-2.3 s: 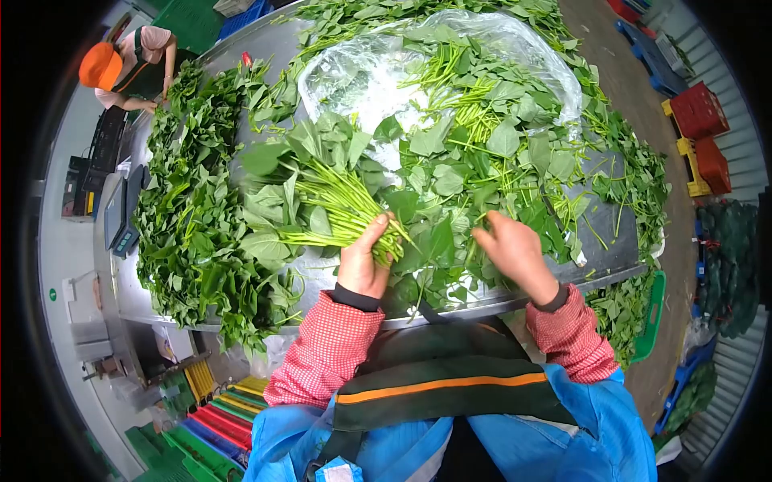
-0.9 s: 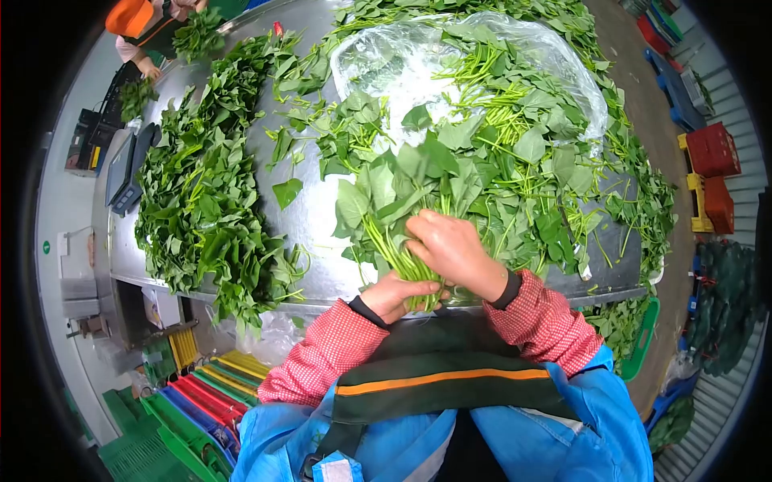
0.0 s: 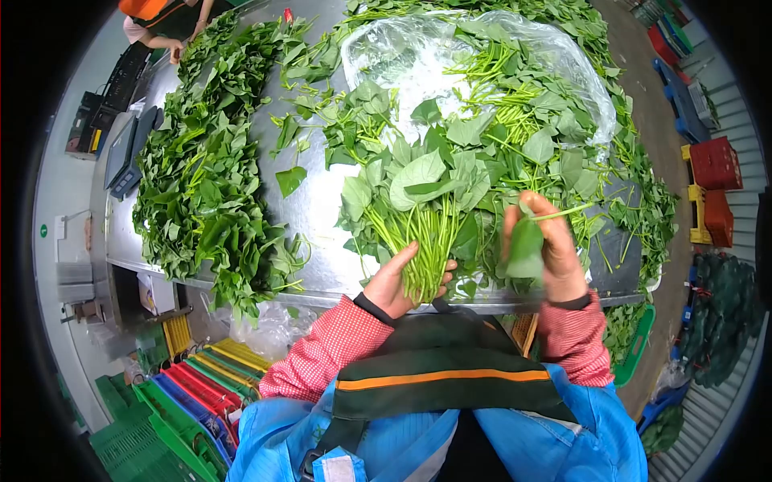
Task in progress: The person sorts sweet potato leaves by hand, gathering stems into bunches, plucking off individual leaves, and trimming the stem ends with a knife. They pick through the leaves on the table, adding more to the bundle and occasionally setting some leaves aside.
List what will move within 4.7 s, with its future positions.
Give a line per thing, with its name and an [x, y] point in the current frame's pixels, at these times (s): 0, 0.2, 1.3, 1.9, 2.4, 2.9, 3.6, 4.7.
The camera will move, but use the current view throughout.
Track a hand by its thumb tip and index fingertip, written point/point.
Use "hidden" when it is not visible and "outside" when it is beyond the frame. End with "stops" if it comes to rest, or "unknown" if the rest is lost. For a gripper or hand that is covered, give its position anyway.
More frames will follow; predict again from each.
large bunch of sweet potato leaves: [416, 219] [417, 214] [423, 213] [361, 179] [338, 190] [273, 195] [156, 151] hidden
left hand: [413, 243]/[444, 249] [425, 248]/[447, 250] [442, 242]/[455, 250] [289, 179]/[297, 140] [301, 193]/[300, 163] [244, 184]/[240, 173] [187, 232]/[168, 217] [336, 209]/[343, 189]
right hand: [517, 225]/[512, 215] [475, 230]/[492, 225] [469, 251]/[469, 248] [497, 212]/[492, 213] [328, 236]/[312, 113] [277, 217]/[257, 159] [167, 149]/[148, 128] [510, 126]/[514, 102]

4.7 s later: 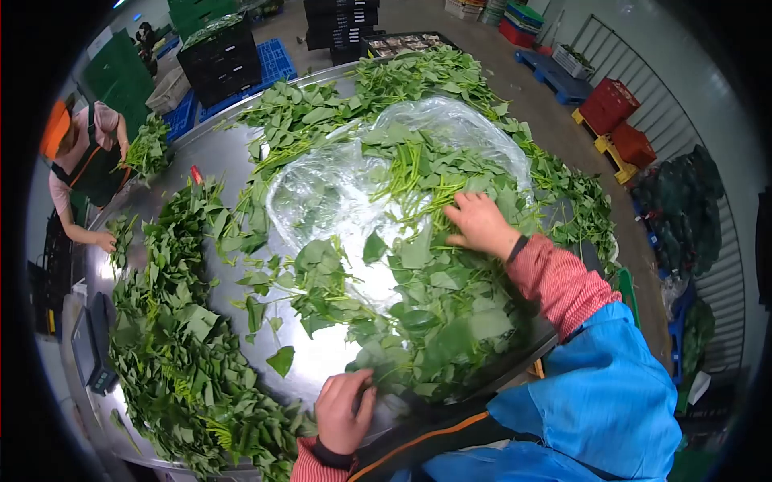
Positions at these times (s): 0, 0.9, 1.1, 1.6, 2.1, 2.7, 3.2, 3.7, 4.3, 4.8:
handful of leafy sweet potato stems: hidden hidden hidden hidden hidden [431, 167] [418, 161] [433, 147] [451, 141] [446, 144]
white-handled knife: hidden hidden hidden [614, 274] [517, 310] stops
clear plastic bag with greens: [392, 187] [392, 187] [392, 187] [392, 187] [421, 187] [423, 203] [432, 199] stops
heap of loose leaves: [446, 319] [506, 283] [531, 266] [601, 225] [612, 245] stops
left hand: [368, 390]/[367, 375] [483, 337]/[450, 299] [520, 321]/[497, 281] [609, 267]/[599, 236] [456, 254]/[443, 234] [407, 312]/[394, 288] [411, 307]/[398, 288] [410, 309]/[397, 288] [439, 174]/[403, 155] [429, 170]/[411, 166]
right hand: [455, 233]/[451, 211] [549, 298]/[556, 289] [583, 282]/[585, 275] [629, 243]/[624, 238] [542, 300]/[543, 284] [471, 187]/[470, 182] [425, 191]/[417, 190] [446, 172]/[433, 159] [466, 163]/[453, 146] [458, 167]/[450, 151]

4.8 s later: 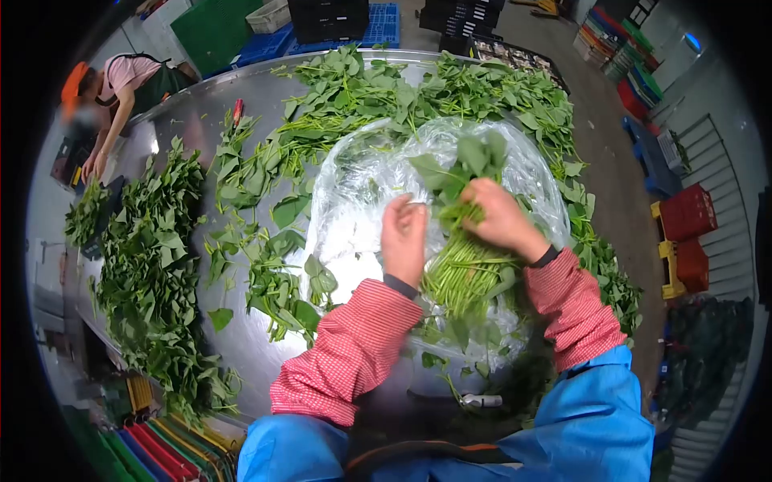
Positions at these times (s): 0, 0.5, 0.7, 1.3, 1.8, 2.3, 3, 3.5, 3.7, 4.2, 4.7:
handful of leafy sweet potato stems: [464, 187] [477, 199] [494, 183] [543, 352] [418, 462] [368, 438] [395, 466] [351, 465] [382, 418] [363, 442] [363, 442]
white-handled knife: [458, 399] [458, 399] [458, 399] [458, 399] [458, 399] [453, 400] [432, 391] [498, 383] [511, 381] [500, 410] [500, 410]
left hand: [423, 211]/[408, 197] [461, 228]/[444, 210] [464, 272]/[445, 236] [503, 342]/[488, 260] [441, 424]/[450, 394] [382, 403]/[383, 392] [400, 421]/[399, 408] [384, 420]/[406, 408] [350, 409]/[393, 402] [324, 421]/[317, 421] [388, 407]/[396, 407]
right hand: [465, 222]/[465, 198] [460, 241]/[461, 206] [500, 194]/[509, 180] [597, 299]/[580, 281] [447, 399]/[470, 386] [471, 416]/[474, 410] [441, 413]/[445, 416] [505, 401]/[507, 394] [511, 403]/[525, 393] [400, 388]/[413, 394] [397, 428]/[407, 426]

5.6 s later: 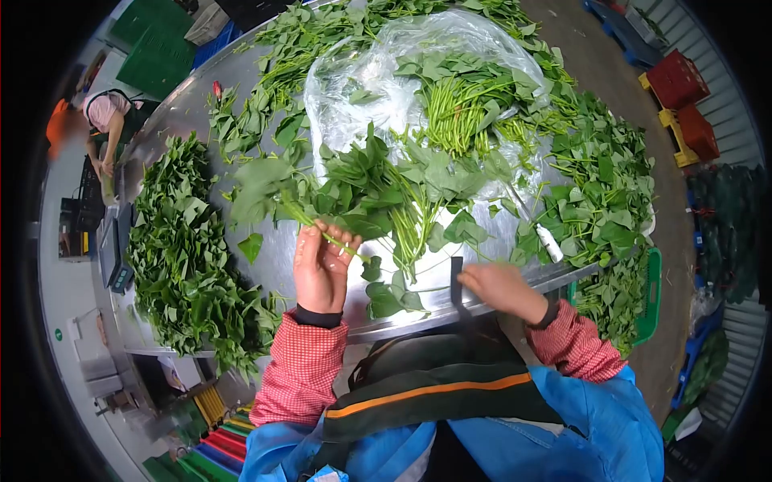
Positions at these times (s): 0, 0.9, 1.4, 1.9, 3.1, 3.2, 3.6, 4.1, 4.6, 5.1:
bundle of aligned sweet potato stems: [296, 207] [392, 217] [380, 227] [320, 254] [350, 240] [324, 245] [333, 249] [332, 252] [317, 260] [326, 249]
left hand: [313, 228]/[324, 228] [403, 252]/[403, 237] [390, 262]/[399, 256] [341, 253]/[345, 257] [376, 249]/[382, 253] [337, 249]/[345, 247] [347, 259]/[355, 264] [352, 266]/[354, 267] [351, 278]/[353, 276] [354, 276]/[360, 276]
right hand: [458, 279]/[470, 279] [432, 243]/[438, 246] [417, 246]/[413, 256] [450, 216]/[451, 226] [435, 260]/[444, 260] [490, 218]/[488, 223] [423, 217]/[430, 214] [387, 287]/[399, 273] [375, 276]/[380, 274] [374, 273]/[382, 264]

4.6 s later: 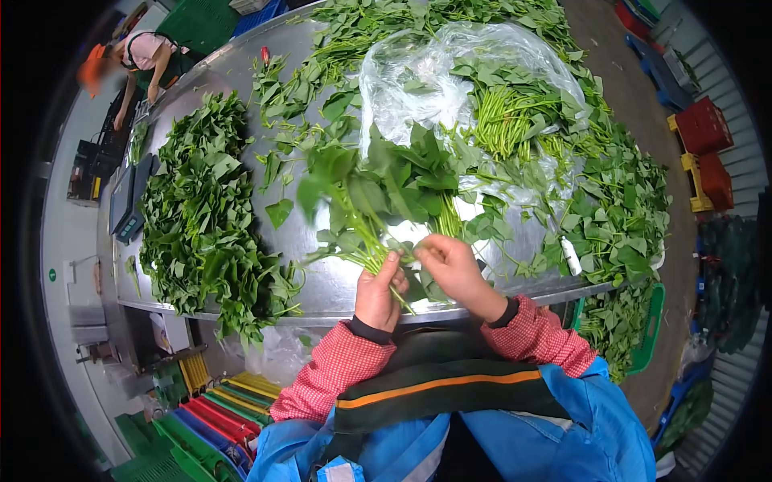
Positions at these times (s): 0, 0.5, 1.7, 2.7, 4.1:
bundle of aligned sweet potato stems: [362, 229] [372, 220] [351, 208] [370, 201] [374, 215]
single leaf with stalk: hidden hidden [500, 240] [538, 189] hidden
left hand: [394, 252]/[396, 251] [397, 251]/[402, 253] [366, 232]/[370, 233] [395, 230]/[386, 230] [406, 246]/[399, 242]
right hand: [416, 255]/[420, 255] [419, 250]/[426, 244] [485, 203]/[488, 213] [524, 233]/[536, 228] [424, 262]/[436, 249]

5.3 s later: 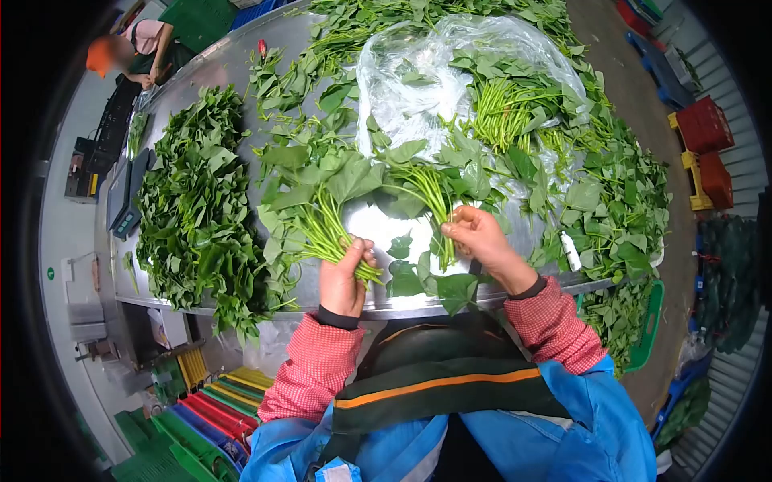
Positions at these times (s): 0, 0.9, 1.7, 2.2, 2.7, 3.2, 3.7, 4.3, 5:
bundle of aligned sweet potato stems: [323, 217] [385, 219] [399, 225] [398, 232] [406, 228] [381, 225] [380, 210] [392, 224] [360, 213]
left hand: [360, 243]/[359, 240] [425, 257]/[416, 251] [430, 254]/[428, 241] [434, 255]/[437, 253] [434, 252]/[442, 250] [416, 249]/[418, 246] [404, 238]/[410, 239] [438, 246]/[436, 238] [380, 233]/[386, 234]
right hand: [442, 227]/[447, 229] [423, 234]/[426, 240] [437, 263]/[444, 266] [491, 233]/[485, 246] [471, 266]/[475, 271] [472, 283]/[467, 279] [485, 215]/[493, 215] [454, 261]/[464, 257] [450, 245]/[463, 244]

